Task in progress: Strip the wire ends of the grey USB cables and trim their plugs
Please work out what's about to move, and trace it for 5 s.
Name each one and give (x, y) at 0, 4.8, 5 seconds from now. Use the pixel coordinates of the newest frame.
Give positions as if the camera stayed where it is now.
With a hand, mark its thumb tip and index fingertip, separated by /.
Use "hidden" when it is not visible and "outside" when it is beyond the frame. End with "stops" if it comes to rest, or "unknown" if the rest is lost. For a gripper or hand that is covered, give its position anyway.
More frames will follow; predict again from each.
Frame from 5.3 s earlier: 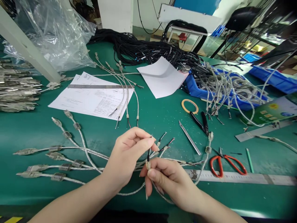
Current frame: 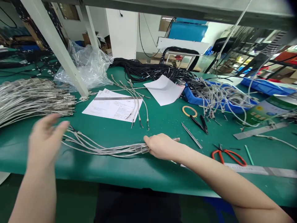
bundle of grey USB cables: (114, 150) (136, 126) (133, 135)
left hand: (74, 122)/(61, 119) (145, 122)/(140, 133) (148, 125)/(143, 134)
right hand: (151, 147)/(148, 145) (248, 56)/(241, 61) (167, 129)/(160, 127)

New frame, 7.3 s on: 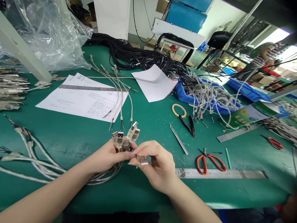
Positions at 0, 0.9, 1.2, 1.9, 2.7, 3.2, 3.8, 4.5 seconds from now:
left hand: (137, 153)/(136, 155) (138, 154)/(136, 157) (139, 155)/(137, 157) (138, 156)/(133, 157) (134, 150)/(135, 150) (132, 146)/(135, 150) (131, 147)/(133, 152) (130, 149)/(134, 152)
right hand: (134, 160)/(138, 160) (134, 161)/(138, 160) (135, 157)/(140, 159) (138, 160)/(130, 147) (136, 160)/(141, 160) (133, 159)/(139, 138) (137, 158)/(133, 152) (135, 163)/(127, 159)

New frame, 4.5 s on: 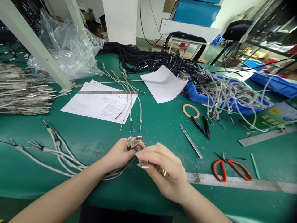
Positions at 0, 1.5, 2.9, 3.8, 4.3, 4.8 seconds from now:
bundle of grey USB cables: (116, 172) (110, 172) (109, 174) (117, 175) (119, 173) (121, 173)
left hand: (140, 150)/(144, 153) (145, 160)/(152, 159) (145, 167)/(151, 159) (147, 153)/(138, 153) (147, 156)/(149, 151) (148, 158)/(147, 156)
right hand: (145, 162)/(137, 158) (137, 166)/(143, 153) (144, 153)/(144, 151) (154, 135)/(149, 133) (149, 141)/(149, 145) (150, 142)/(154, 146)

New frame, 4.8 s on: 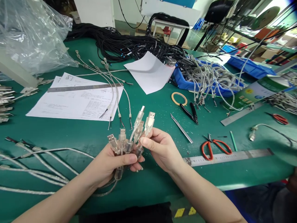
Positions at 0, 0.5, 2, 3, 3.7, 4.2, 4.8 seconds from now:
bundle of grey USB cables: (112, 180) (110, 185) (105, 181) (106, 182) (104, 185) (109, 183) (108, 181)
black-handled cutters: (191, 113) (191, 113) (135, 141) (150, 140) (141, 139) (154, 136) (135, 142)
left hand: (141, 156)/(140, 153) (136, 152)/(133, 147) (136, 146)/(133, 146) (138, 147)/(135, 147) (139, 150)/(133, 155) (140, 150)/(138, 144) (139, 145)/(134, 148)
right hand: (142, 139)/(146, 142) (161, 131)/(156, 128) (133, 144)/(130, 139) (140, 133)/(137, 134) (137, 140)/(139, 147) (144, 129)/(148, 136) (135, 145)/(131, 142)

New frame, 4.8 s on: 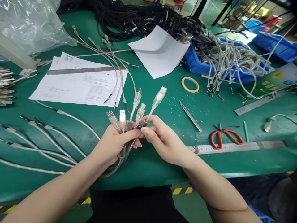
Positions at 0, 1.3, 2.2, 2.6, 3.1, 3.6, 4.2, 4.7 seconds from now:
bundle of grey USB cables: (116, 165) (116, 171) (114, 169) (115, 169) (114, 170) (116, 169) (117, 165) (115, 166)
black-handled cutters: (143, 128) (162, 121) (148, 129) (149, 133) (164, 123) (158, 123) (171, 109) (175, 117)
left hand: (146, 131)/(142, 134) (149, 146)/(147, 142) (148, 141)/(142, 137) (148, 143)/(143, 136) (147, 139)/(145, 133) (147, 134)/(142, 135) (141, 127)/(138, 126) (140, 128)/(138, 129)
right hand: (143, 130)/(139, 127) (153, 115)/(148, 112) (147, 130)/(142, 126) (145, 132)/(140, 124) (156, 116)/(149, 119) (152, 118)/(152, 125) (164, 113)/(162, 112) (186, 105)/(187, 109)

